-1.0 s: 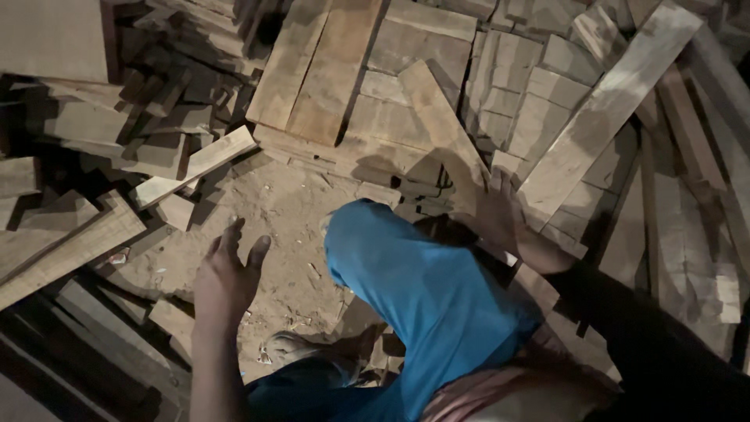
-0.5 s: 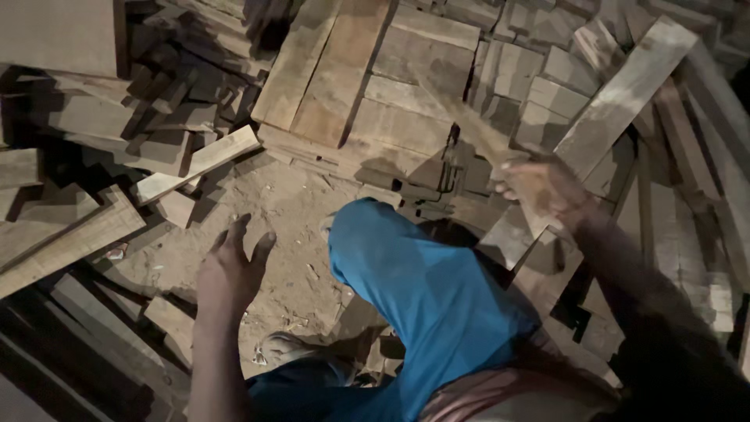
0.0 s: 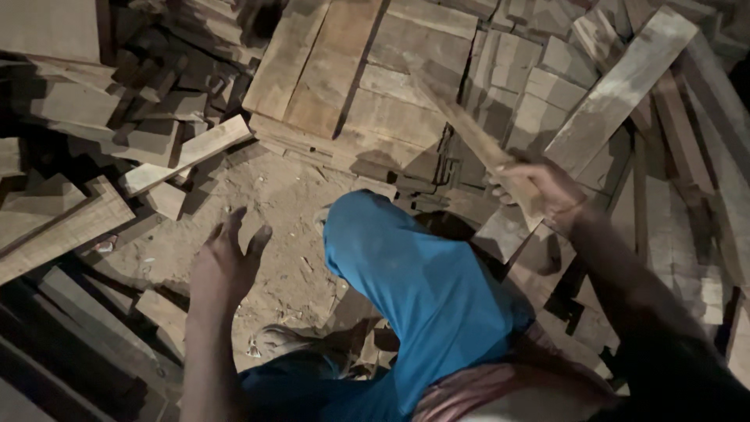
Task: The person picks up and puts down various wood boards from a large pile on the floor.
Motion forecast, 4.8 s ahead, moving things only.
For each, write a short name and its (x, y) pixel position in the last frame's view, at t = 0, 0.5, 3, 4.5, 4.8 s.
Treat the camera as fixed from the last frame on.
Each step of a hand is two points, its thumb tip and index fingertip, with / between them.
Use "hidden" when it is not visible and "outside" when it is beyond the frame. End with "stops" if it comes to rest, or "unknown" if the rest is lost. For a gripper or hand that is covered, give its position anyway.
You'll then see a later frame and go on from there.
narrow light wood board: (478, 143) (358, 116) hidden hidden hidden
wide orange-brown wood board: (335, 61) (335, 61) (335, 61) (333, 67) (362, 64)
left hand: (268, 228)/(242, 208) (244, 215)/(225, 204) (144, 210)/(197, 190) (154, 202)/(190, 196) (153, 207)/(190, 199)
right hand: (507, 167)/(489, 171) (433, 185)/(437, 91) outside (331, 145)/(340, 103) (378, 140)/(384, 95)

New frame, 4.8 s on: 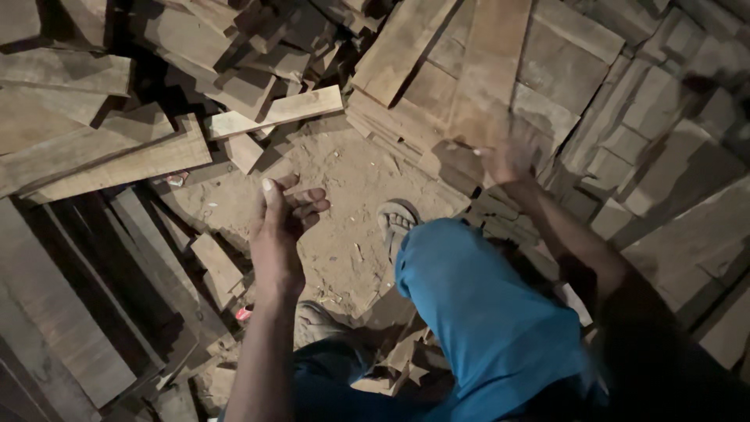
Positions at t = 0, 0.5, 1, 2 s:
wide orange-brown wood board: (490, 64) (493, 53) (511, 87) (627, 159)
right hand: (475, 151)/(502, 106) (444, 128)/(485, 130) (496, 175)/(496, 176) (628, 233)/(706, 180)

